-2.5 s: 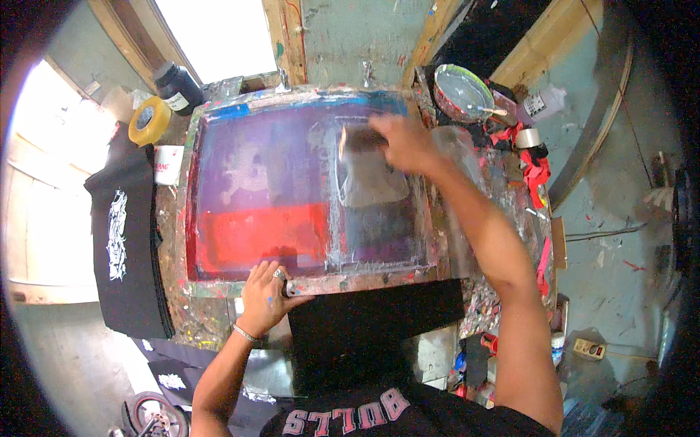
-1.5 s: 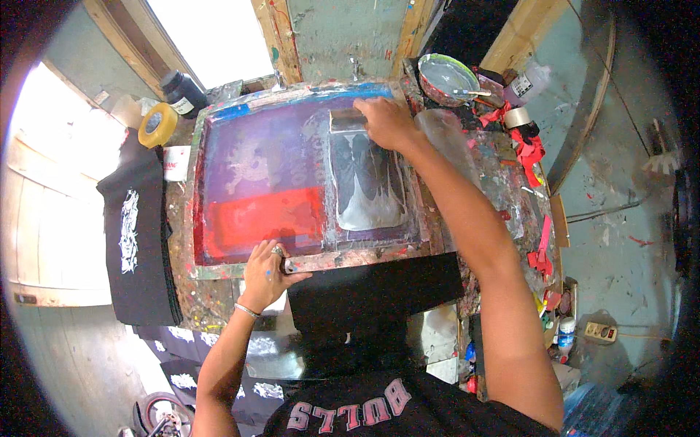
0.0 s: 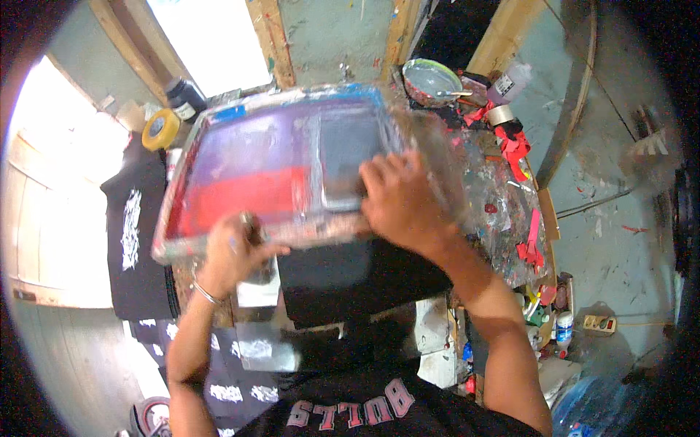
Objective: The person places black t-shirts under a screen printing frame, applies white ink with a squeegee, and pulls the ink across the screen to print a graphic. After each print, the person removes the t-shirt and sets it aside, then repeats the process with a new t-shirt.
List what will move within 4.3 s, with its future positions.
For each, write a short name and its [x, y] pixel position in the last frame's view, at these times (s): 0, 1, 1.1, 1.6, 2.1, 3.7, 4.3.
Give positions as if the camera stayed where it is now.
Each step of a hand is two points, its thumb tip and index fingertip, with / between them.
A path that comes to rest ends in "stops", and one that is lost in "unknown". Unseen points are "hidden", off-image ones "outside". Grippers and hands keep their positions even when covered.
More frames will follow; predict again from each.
screen printing frame with purple and red mesh: [290, 169] [296, 53] [290, 33] [258, 34] [258, 47] [301, 35] [308, 48]
wooden squeegee: [355, 184] hidden hidden outside outside hidden hidden
black t-shirt fabric with white graphic: [361, 279] [361, 279] [357, 202] [347, 193] [178, 277] [252, 387] [174, 397]
left hand: [287, 250]/[254, 236] [334, 137]/[336, 128] [302, 127]/[297, 120] [278, 127]/[271, 124] [114, 252]/[102, 242] [227, 414]/[234, 419] [163, 425]/[159, 425]
right hand: [366, 189]/[367, 168] outside outside outside outside outside outside

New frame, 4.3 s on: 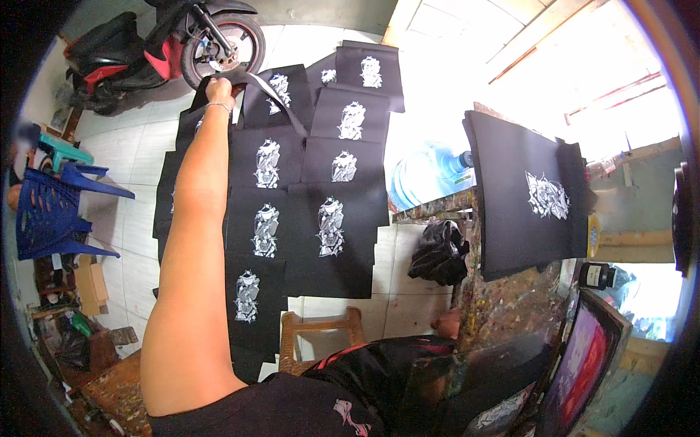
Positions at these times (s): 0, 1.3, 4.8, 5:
screen printing frame with purple and red mesh: [582, 366] [588, 388] hidden hidden
left hand: [226, 81]/[225, 72] [469, 361]/[508, 345] stops
right hand: outside [601, 421]/[594, 421] unknown

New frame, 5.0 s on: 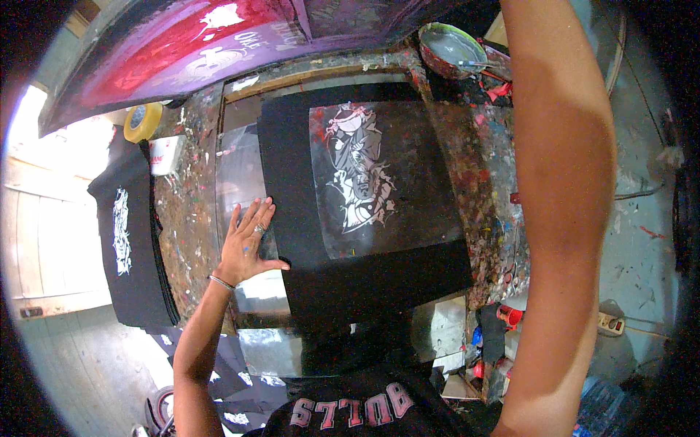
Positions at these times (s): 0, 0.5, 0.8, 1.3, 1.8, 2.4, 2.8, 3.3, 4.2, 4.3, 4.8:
screen printing frame with purple and red mesh: hidden hidden [253, 42] [280, 163] [277, 57] [284, 127] [300, 163] [298, 166] [299, 167] [298, 166] [262, 112]
wooden squeegee: hidden hidden hidden [371, 204] outside [364, 95] [366, 187] [369, 222] [359, 192] [365, 214] [356, 38]
black t-shirt fabric with white graphic: [361, 202] [369, 286] stops
transparent plastic film: [383, 180] [383, 180] [398, 166] [465, 163] stops
left hand: [288, 270]/[271, 205] [291, 254]/[269, 201] [413, 225]/[403, 193] [273, 259]/[256, 226] [336, 192]/[299, 156] [218, 207]/[184, 157] [307, 268]/[282, 252] [310, 270]/[280, 255] [306, 272]/[277, 258] [306, 268]/[278, 256] [209, 133]/[169, 139]

